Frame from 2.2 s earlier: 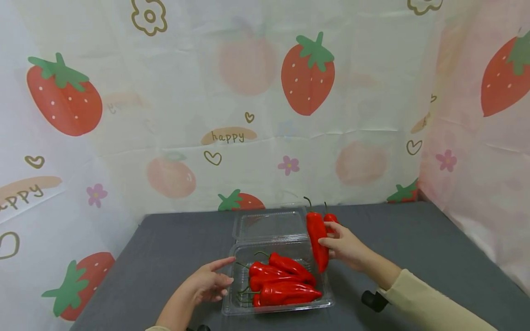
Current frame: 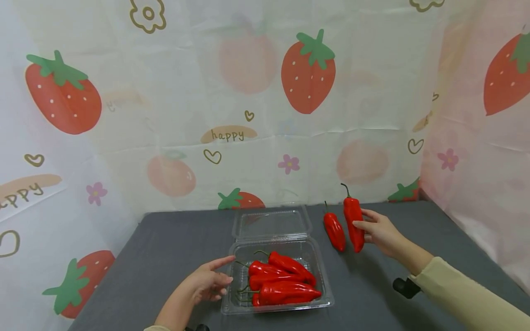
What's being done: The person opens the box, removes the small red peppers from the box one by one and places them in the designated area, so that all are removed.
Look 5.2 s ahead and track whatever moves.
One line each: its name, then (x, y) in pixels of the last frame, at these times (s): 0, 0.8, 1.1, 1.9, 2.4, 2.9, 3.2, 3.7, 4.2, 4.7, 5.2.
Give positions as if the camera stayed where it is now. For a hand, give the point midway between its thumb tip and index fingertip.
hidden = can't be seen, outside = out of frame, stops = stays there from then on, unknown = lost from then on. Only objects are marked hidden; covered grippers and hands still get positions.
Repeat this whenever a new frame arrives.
small red pepper: (354, 222) (360, 228) (361, 229) (362, 230) (360, 229) stops
right hand: (345, 211) (353, 216) (353, 218) (355, 220) (354, 219) (352, 219) (352, 220) (355, 220) (362, 219) (358, 222) (344, 225)

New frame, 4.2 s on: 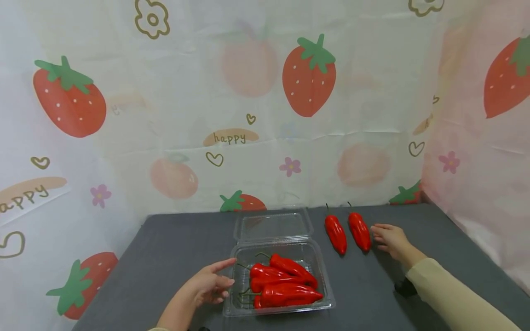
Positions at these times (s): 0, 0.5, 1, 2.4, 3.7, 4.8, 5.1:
right hand: (363, 222) (360, 224) (345, 227) (308, 237) (284, 254) (280, 258) (279, 254)

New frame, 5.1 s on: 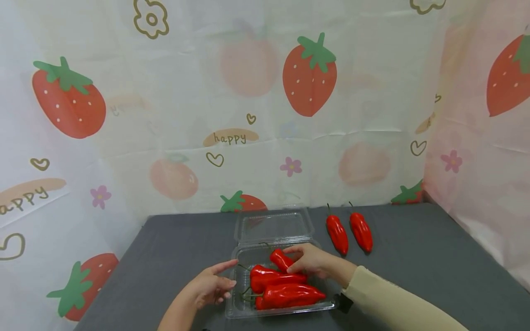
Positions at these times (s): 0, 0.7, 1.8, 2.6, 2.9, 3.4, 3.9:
small red pepper: (286, 264) (295, 253) (308, 247) (324, 242) (335, 240) (351, 231) (362, 228)
right hand: (280, 254) (288, 237) (305, 229) (317, 224) (326, 223) (342, 217) (352, 214)

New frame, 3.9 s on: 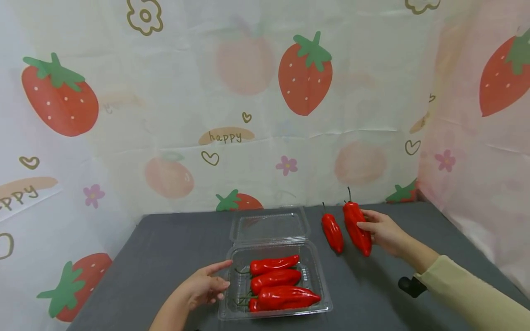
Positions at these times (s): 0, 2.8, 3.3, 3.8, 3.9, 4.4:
small red pepper: (357, 227) hidden (380, 229) stops

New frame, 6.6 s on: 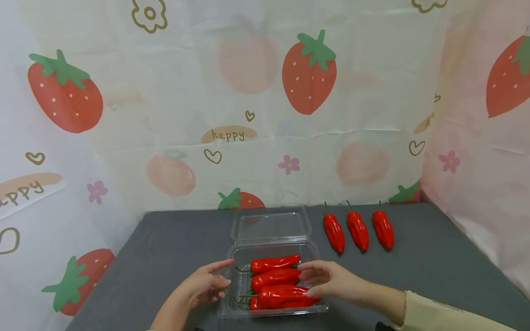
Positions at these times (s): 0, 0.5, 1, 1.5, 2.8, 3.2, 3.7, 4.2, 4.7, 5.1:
small red pepper: (286, 295) (286, 295) (284, 295) (284, 296) (289, 283) (301, 272) (322, 258) (335, 251) (347, 242) (358, 240)
right hand: (296, 270) (286, 276) (279, 281) (279, 284) (285, 273) (295, 261) (314, 248) (327, 239) (341, 232) (349, 230)

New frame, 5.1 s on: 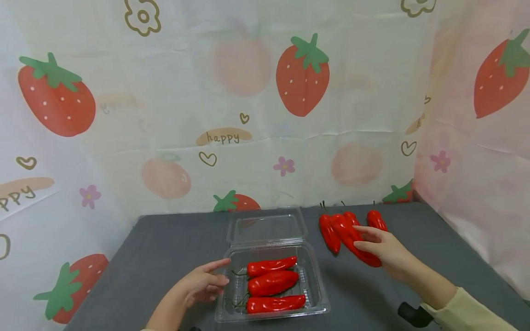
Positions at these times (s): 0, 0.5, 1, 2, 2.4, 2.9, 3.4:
small red pepper: (354, 240) (364, 237) (374, 234) (388, 227) (394, 226) (399, 228) (403, 229)
right hand: (344, 230) (355, 228) (364, 224) (377, 218) (384, 217) (390, 218) (393, 222)

